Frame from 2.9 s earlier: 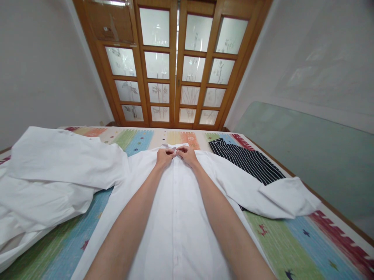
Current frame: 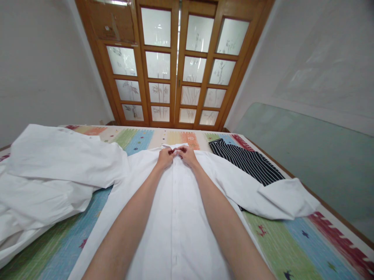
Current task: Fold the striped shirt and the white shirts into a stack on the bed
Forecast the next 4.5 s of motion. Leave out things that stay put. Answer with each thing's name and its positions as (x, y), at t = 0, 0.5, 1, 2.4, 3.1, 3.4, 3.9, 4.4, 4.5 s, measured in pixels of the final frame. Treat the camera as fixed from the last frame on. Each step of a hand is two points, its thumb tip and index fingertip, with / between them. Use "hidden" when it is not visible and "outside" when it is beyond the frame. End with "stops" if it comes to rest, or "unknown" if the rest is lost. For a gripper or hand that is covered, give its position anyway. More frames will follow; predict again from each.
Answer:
left hand: (177, 154)/(174, 156) (176, 155)/(173, 156) (177, 155)/(173, 156) (176, 153)/(174, 157) (170, 151)/(169, 146) (170, 154)/(171, 155) (166, 154)/(164, 147) (166, 149)/(166, 148) (166, 149)/(165, 148)

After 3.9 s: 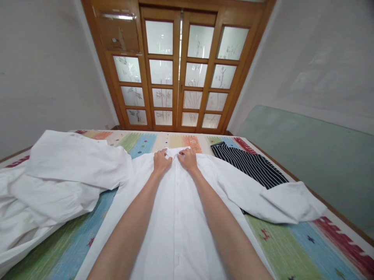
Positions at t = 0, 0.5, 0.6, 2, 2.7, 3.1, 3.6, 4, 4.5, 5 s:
left hand: (169, 157)/(167, 150) (169, 153)/(169, 151) (168, 152)/(168, 151) (162, 155)/(164, 152) (162, 147)/(167, 147) (162, 149)/(165, 149) (160, 149)/(165, 148) (161, 149)/(165, 147) (163, 149)/(167, 147) (164, 150)/(167, 150)
right hand: (179, 155)/(179, 154) (179, 157)/(176, 156) (179, 157)/(176, 156) (192, 154)/(190, 152) stops

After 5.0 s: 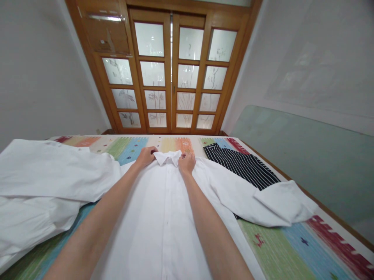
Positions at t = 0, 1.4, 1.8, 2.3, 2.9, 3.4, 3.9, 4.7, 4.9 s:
left hand: (154, 155)/(159, 154) (153, 156)/(156, 156) (153, 149)/(159, 149) (158, 158)/(156, 158) (159, 155)/(156, 156) (161, 156)/(160, 149) (150, 155)/(151, 156) (150, 158)/(152, 157) (150, 162)/(152, 162)
right hand: (183, 158)/(181, 157) (183, 158)/(180, 157) (183, 157)/(180, 157) (183, 157)/(180, 157) (176, 157)/(173, 155) (175, 158)/(179, 151) (185, 159)/(184, 151) (188, 157)/(187, 155) (186, 161)/(186, 158)

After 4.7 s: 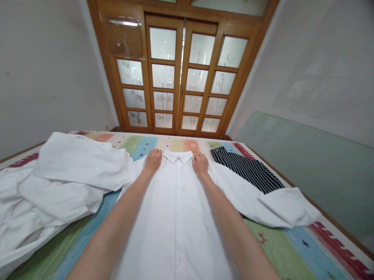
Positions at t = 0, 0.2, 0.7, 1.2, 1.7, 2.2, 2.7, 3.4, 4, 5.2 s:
white button-up shirt: (178, 213) (178, 216) (179, 222) (179, 226) (177, 223) stops
left hand: (161, 156)/(162, 156) (161, 160)/(162, 161) (161, 177)/(158, 168) (171, 177)/(176, 176) (169, 175)/(173, 172) (178, 170)/(178, 170) stops
right hand: (196, 158)/(195, 156) (194, 162)/(194, 159) (192, 174)/(197, 165) (178, 173)/(180, 172) (178, 170)/(180, 170) stops

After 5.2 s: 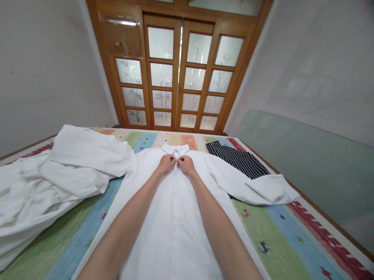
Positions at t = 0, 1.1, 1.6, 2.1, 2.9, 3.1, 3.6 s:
right hand: (178, 161)/(176, 163) (179, 159)/(177, 161) (178, 161)/(176, 160) (178, 160)/(177, 161) (178, 160)/(177, 160) (177, 163)/(176, 162) (178, 156)/(175, 154)

